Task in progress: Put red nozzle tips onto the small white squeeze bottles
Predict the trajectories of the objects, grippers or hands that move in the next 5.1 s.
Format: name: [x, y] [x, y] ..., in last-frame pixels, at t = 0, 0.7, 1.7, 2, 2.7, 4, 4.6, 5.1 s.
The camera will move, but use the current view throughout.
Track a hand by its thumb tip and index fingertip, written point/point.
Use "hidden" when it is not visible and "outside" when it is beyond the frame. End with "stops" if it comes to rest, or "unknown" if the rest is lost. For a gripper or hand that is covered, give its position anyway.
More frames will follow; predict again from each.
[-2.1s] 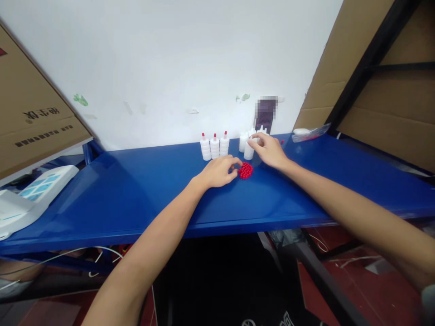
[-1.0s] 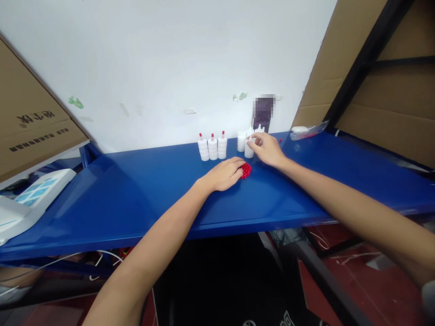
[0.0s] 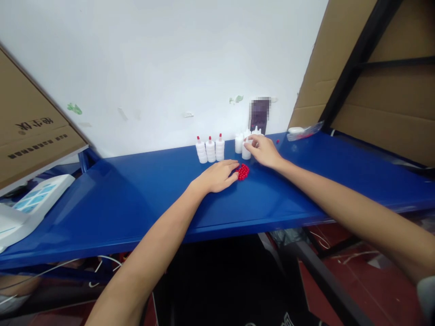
small white squeeze bottle: [246, 151] [246, 151] [247, 151] [247, 152] [246, 150] [240, 155] [239, 156] [238, 158]
red nozzle tip: hidden [227, 169] [227, 170] [227, 170] [226, 169] [230, 157] [230, 157] hidden
left hand: [239, 173]/[242, 167] [223, 171]/[232, 169] [223, 172]/[228, 168] [223, 172]/[228, 169] [223, 169]/[224, 170] [231, 160]/[230, 157] stops
right hand: [245, 144]/[244, 143] [245, 145]/[243, 143] [245, 153]/[242, 148] [244, 154]/[242, 149] [246, 156]/[237, 153] [232, 160]/[233, 158] [230, 158]/[232, 157] [231, 160]/[233, 161]

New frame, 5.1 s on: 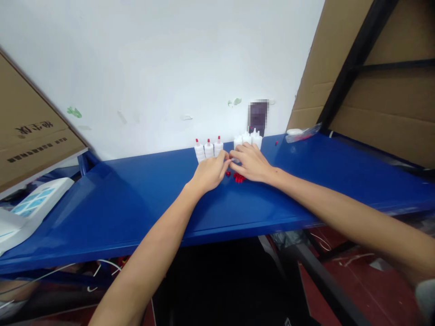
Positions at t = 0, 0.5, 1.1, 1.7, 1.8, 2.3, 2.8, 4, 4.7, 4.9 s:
small white squeeze bottle: [237, 160] [234, 161] [232, 162] [209, 161] [209, 161] [209, 167] [209, 163] [247, 153] [242, 154] [240, 157]
red nozzle tip: hidden hidden [225, 161] [204, 159] [204, 159] [204, 163] hidden [232, 149] [234, 155] [234, 156]
left hand: [229, 161]/[227, 161] [229, 166]/[232, 161] [227, 163]/[220, 171] [207, 159]/[198, 167] [208, 161]/[199, 167] [209, 164]/[200, 170] [214, 161]/[213, 167] [230, 156]/[232, 151] [231, 159]/[235, 155] [230, 161]/[235, 156]
right hand: [229, 162]/[232, 163] [231, 162]/[237, 165] [228, 162]/[235, 169] [235, 164]/[238, 165] [235, 163]/[238, 167] [235, 165]/[239, 168] [236, 165]/[238, 166] [233, 151]/[231, 151] [230, 159]/[231, 150] [229, 159]/[231, 154]

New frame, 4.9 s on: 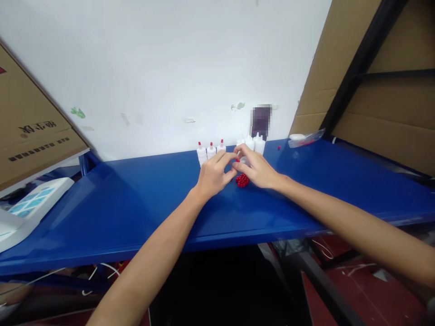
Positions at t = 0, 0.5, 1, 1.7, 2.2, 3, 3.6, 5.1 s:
small white squeeze bottle: [244, 161] hidden hidden [214, 167] stops
red nozzle tip: [238, 160] hidden hidden [211, 153] [211, 156] [212, 163] stops
left hand: [233, 165]/[238, 160] [234, 167]/[239, 162] [234, 170]/[239, 162] [215, 153]/[214, 159] [214, 162]/[208, 166] [236, 177]/[233, 173] [232, 178]/[234, 176] [234, 161]/[237, 161]
right hand: [232, 163]/[234, 157] [235, 162]/[236, 159] [235, 162]/[236, 164] [232, 164]/[234, 164] [234, 162]/[239, 165] [240, 159]/[244, 173] [239, 163]/[244, 175] [231, 160]/[248, 169]

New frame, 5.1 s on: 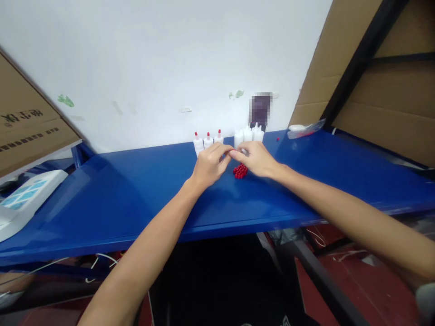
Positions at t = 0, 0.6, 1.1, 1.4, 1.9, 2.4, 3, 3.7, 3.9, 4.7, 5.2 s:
small white squeeze bottle: [243, 151] hidden hidden hidden hidden [243, 158] [242, 154] [240, 151] [240, 150] [209, 150] [210, 146]
red nozzle tip: [229, 153] hidden hidden hidden hidden [238, 152] [235, 152] [233, 151] [232, 151] [203, 146] hidden
left hand: [231, 152]/[234, 152] [233, 156]/[238, 157] [235, 159]/[237, 163] [234, 156]/[238, 159] [233, 156]/[236, 158] [238, 153]/[238, 155] [234, 160]/[239, 161] [235, 159]/[241, 158] [232, 152]/[235, 152] [203, 149]/[207, 148] [210, 145]/[217, 143]
right hand: [228, 151]/[245, 161] [227, 154]/[238, 164] [227, 154]/[238, 161] [229, 152]/[234, 155] [229, 152]/[238, 162] [237, 140]/[239, 164] [234, 158]/[239, 161] [237, 157]/[229, 154] [231, 153]/[228, 147] [234, 157]/[232, 156] [233, 154]/[236, 155]

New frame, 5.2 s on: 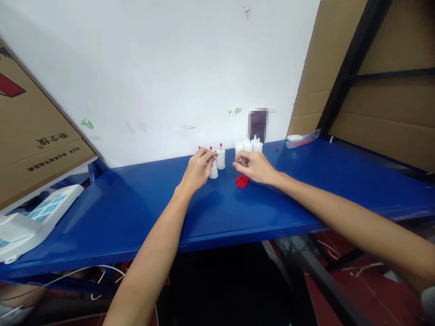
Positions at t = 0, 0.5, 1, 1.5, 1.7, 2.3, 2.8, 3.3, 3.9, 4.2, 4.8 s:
small white squeeze bottle: [213, 158] [221, 158] [230, 157] [240, 156] [243, 157] [238, 159] [234, 161] [211, 158] [211, 155] [221, 166] [238, 155]
red nozzle tip: hidden hidden hidden [236, 162] [239, 164] hidden hidden [206, 153] [205, 155] [212, 157] [225, 161]
left hand: [213, 158]/[219, 155] [233, 173]/[245, 162] [236, 169]/[244, 160] [239, 164]/[241, 161] [241, 167]/[244, 164] [241, 172]/[246, 168] [230, 156]/[229, 161] [208, 153]/[208, 157] [213, 155]/[212, 152] [236, 163]/[231, 165] [233, 163]/[237, 159]
right hand: [234, 165]/[237, 166] [234, 172]/[225, 157] [239, 167]/[229, 153] [238, 163]/[234, 156] [242, 164]/[238, 157] [241, 168]/[240, 167] [238, 158]/[237, 160] [238, 160]/[241, 166] [240, 161]/[247, 170] [239, 159]/[242, 167] [241, 163]/[233, 156]

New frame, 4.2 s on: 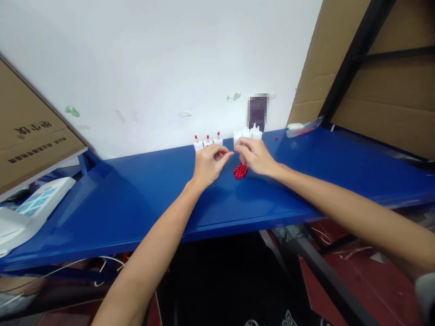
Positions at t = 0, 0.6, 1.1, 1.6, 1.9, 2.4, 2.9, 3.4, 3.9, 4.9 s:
small white squeeze bottle: [219, 156] [236, 144] [240, 152] [237, 148] [235, 145] [236, 141] [236, 141] [235, 141] [234, 141] [232, 146]
red nozzle tip: [209, 147] [223, 151] [236, 155] [230, 152] [228, 149] [227, 149] [229, 151] [229, 151] [230, 152] [230, 155]
left hand: [234, 152]/[229, 155] [231, 152]/[235, 149] [234, 157]/[238, 155] [230, 156]/[232, 156] [228, 150]/[229, 149] [230, 150]/[230, 148] [229, 152]/[232, 147] [230, 151]/[229, 150] [232, 152]/[228, 145] [224, 158]/[233, 143]
right hand: [238, 148]/[240, 156] [239, 153]/[231, 146] [237, 156]/[227, 148] [234, 158]/[221, 151] [234, 152]/[229, 142] [233, 147]/[229, 137] [234, 145]/[229, 139] [235, 145]/[228, 138] [236, 144]/[228, 136] [230, 160]/[227, 148]

